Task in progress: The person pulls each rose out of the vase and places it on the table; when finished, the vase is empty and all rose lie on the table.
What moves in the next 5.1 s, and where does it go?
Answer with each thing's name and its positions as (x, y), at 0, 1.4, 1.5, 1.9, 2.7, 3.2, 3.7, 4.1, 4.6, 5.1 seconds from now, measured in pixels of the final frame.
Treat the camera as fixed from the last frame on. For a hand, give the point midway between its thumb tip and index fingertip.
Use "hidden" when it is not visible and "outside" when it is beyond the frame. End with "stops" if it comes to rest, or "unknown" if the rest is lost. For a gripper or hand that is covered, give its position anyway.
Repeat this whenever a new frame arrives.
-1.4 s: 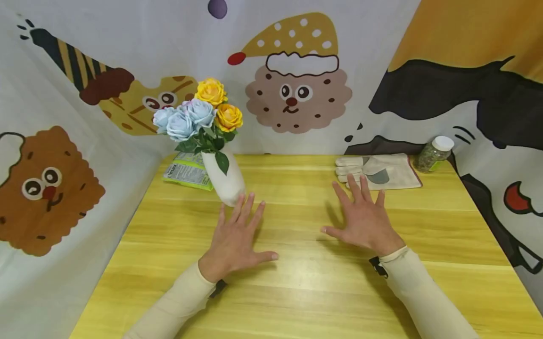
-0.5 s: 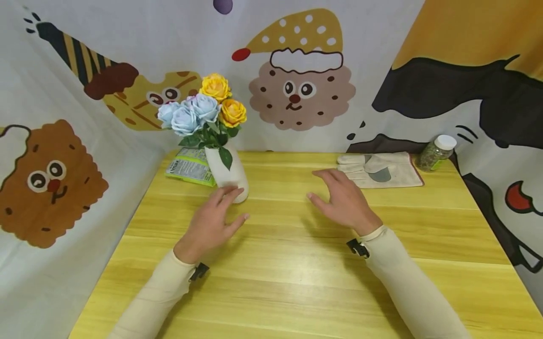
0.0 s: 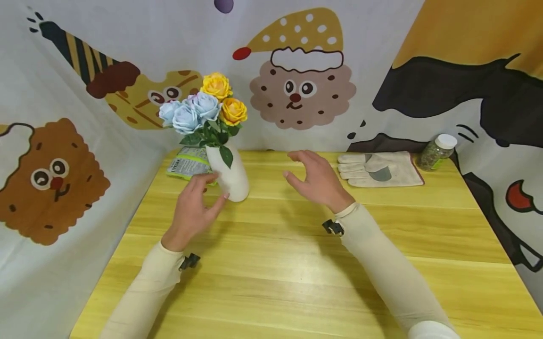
yellow rose: (233, 112) (233, 111) (234, 111) (238, 100) (249, 96) (244, 92) (247, 85) (260, 75) (266, 86) (260, 89)
yellow rose: (216, 87) (216, 87) (216, 87) (216, 87) (225, 75) (218, 67) (235, 64) (251, 57) (252, 55) (246, 59)
left hand: (222, 185) (224, 156) stops
right hand: (288, 163) (230, 135) (231, 135) (231, 124) (233, 120) (232, 116) (234, 110) (242, 101) (243, 103) (235, 109)

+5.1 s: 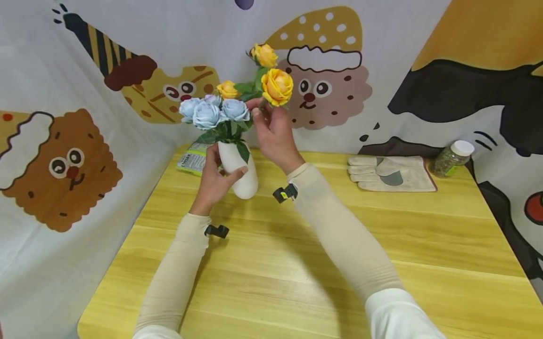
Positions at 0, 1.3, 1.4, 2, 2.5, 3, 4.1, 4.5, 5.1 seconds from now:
yellow rose: (277, 87) (310, 58) (322, 55) (369, 58) (341, 87) (315, 118) (276, 179) (270, 189) (265, 196)
yellow rose: (265, 57) (277, 56) stops
right hand: (250, 106) (276, 83) (284, 82) (323, 83) (311, 112) (300, 145) (273, 200) (268, 211) (263, 218)

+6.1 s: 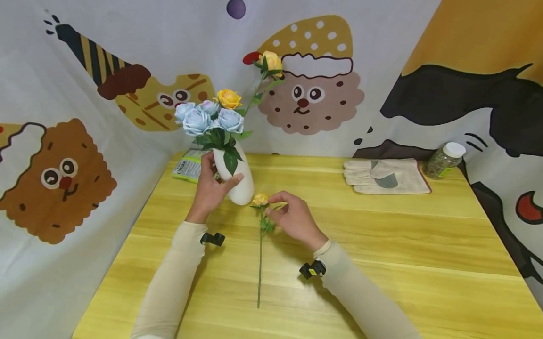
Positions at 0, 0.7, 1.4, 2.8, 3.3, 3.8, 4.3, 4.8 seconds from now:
yellow rose: (270, 63) (270, 63) (270, 63) (311, 53) (356, 64) (355, 84) (311, 114) (290, 150)
right hand: (268, 206) (262, 160) (253, 118) (272, 94) (303, 96) (312, 120) (293, 156) (286, 190)

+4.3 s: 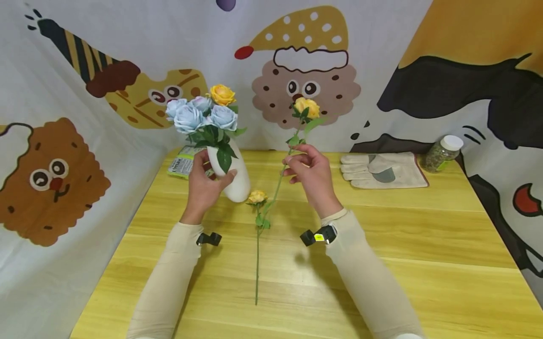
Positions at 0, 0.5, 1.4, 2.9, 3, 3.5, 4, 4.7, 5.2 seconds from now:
yellow rose: (306, 109) (285, 146) (282, 188) (272, 193) stops
light blue rose: (223, 118) (223, 118) (223, 118) (223, 118) (223, 118) (223, 118) (223, 118) (225, 116) (234, 105)
right hand: (289, 153) (283, 188) (282, 227) (279, 208) (278, 202) (264, 172) (236, 140) (227, 138) (230, 124)

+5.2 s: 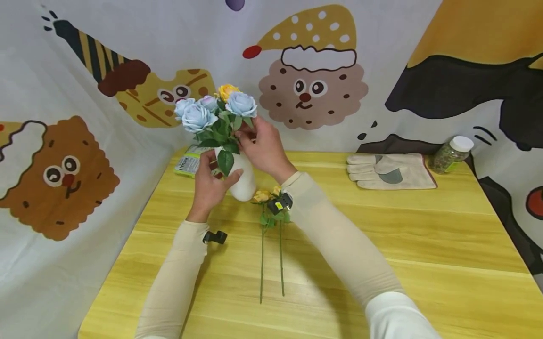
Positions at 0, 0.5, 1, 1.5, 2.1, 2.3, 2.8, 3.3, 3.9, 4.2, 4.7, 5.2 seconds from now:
light blue rose: (242, 105) (254, 91) (273, 78) (309, 55) (379, 79) (383, 90) (359, 105) (323, 137) (309, 171) (306, 182) (300, 190) (299, 191)
right hand: (238, 123) (242, 119) (253, 104) (275, 84) (335, 92) (341, 103) (333, 128) (316, 163) (308, 195) (306, 206) (302, 212) (302, 211)

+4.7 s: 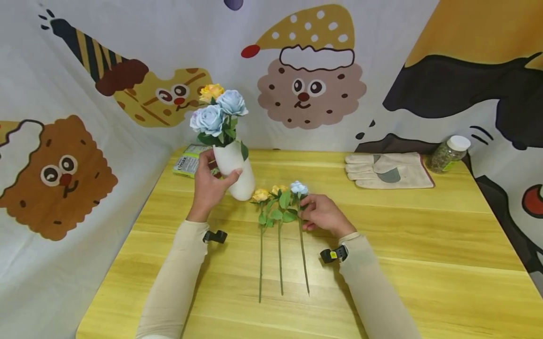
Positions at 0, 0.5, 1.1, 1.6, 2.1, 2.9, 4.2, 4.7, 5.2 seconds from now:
light blue rose: (232, 104) (232, 104) (232, 104) (232, 104) (232, 104) (234, 104) (270, 82) (290, 79) (331, 86)
right hand: (300, 211) (300, 210) (296, 196) (282, 177) (266, 149) (234, 129) (251, 103) (269, 97) (301, 97)

